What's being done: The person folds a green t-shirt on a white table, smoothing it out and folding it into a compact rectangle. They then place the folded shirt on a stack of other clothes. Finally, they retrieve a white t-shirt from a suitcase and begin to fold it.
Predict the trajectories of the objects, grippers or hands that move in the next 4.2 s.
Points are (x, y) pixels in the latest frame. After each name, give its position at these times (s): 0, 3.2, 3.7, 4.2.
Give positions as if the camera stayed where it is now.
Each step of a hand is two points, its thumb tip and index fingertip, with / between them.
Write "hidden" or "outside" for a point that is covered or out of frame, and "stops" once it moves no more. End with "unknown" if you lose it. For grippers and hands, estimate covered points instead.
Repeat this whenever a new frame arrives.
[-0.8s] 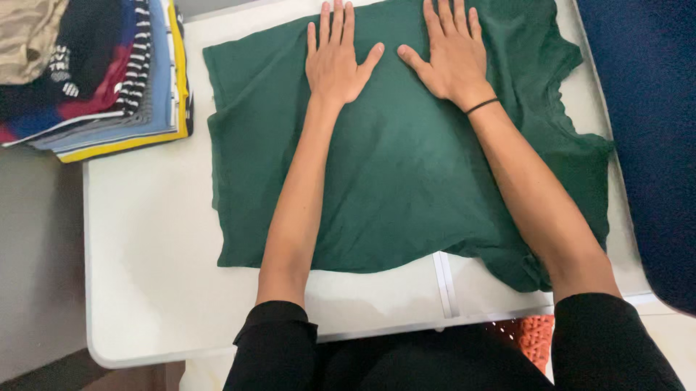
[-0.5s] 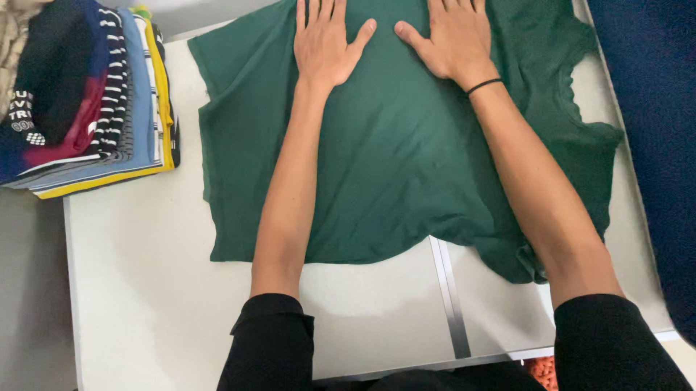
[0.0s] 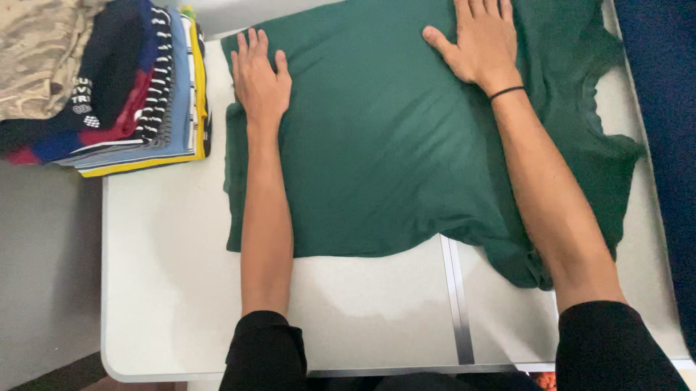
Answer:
green t-shirt: (419, 125) (421, 143) (425, 138) (427, 140)
left hand: (279, 48)/(259, 27) (409, 56)/(403, 12) (331, 53)/(300, 9) (333, 48)/(302, 8)

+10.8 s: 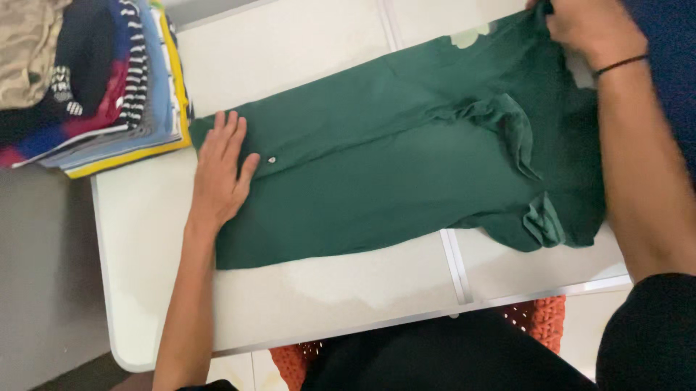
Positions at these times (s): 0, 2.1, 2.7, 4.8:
green t-shirt: (408, 157) (389, 180) (361, 185) (399, 187)
left hand: (255, 156)/(239, 118) (181, 167)/(172, 161) (238, 195)/(186, 150) (486, 81)/(485, 71)

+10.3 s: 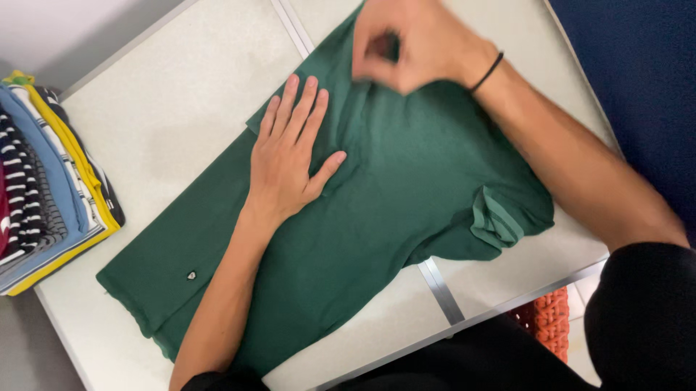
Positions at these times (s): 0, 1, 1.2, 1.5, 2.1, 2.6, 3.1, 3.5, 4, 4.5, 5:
green t-shirt: (343, 206) (328, 215) (328, 214) (323, 205) (323, 205) (323, 205) (323, 205) (323, 205) (319, 187) (324, 190) (317, 187)
left hand: (344, 153)/(322, 92) (354, 172)/(314, 96) (356, 177)/(294, 92) (326, 182)/(251, 105) (135, 292)/(53, 281) (225, 232)/(147, 178) (332, 153)/(282, 94) (215, 207)/(149, 173) (72, 262)/(66, 264) (72, 260)/(60, 281) (143, 295)/(74, 278)

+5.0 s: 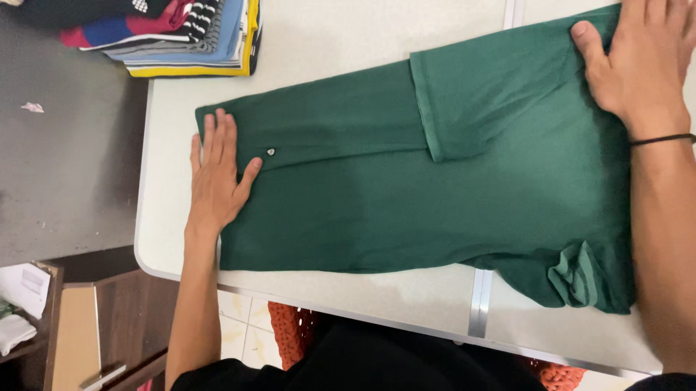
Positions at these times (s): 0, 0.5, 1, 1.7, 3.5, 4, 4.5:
green t-shirt: (430, 163) (430, 163) (439, 186) (429, 198) (427, 181) stops
left hand: (259, 160)/(226, 116) (414, 151)/(427, 86) (518, 149)/(518, 132) (509, 169)/(495, 156) (496, 167)/(485, 72) (397, 149)/(375, 71) (225, 122)/(217, 112)
right hand: (593, 47)/(629, 2) (602, 37)/outside (636, 31)/(641, 25) (626, 36)/(633, 29) unknown

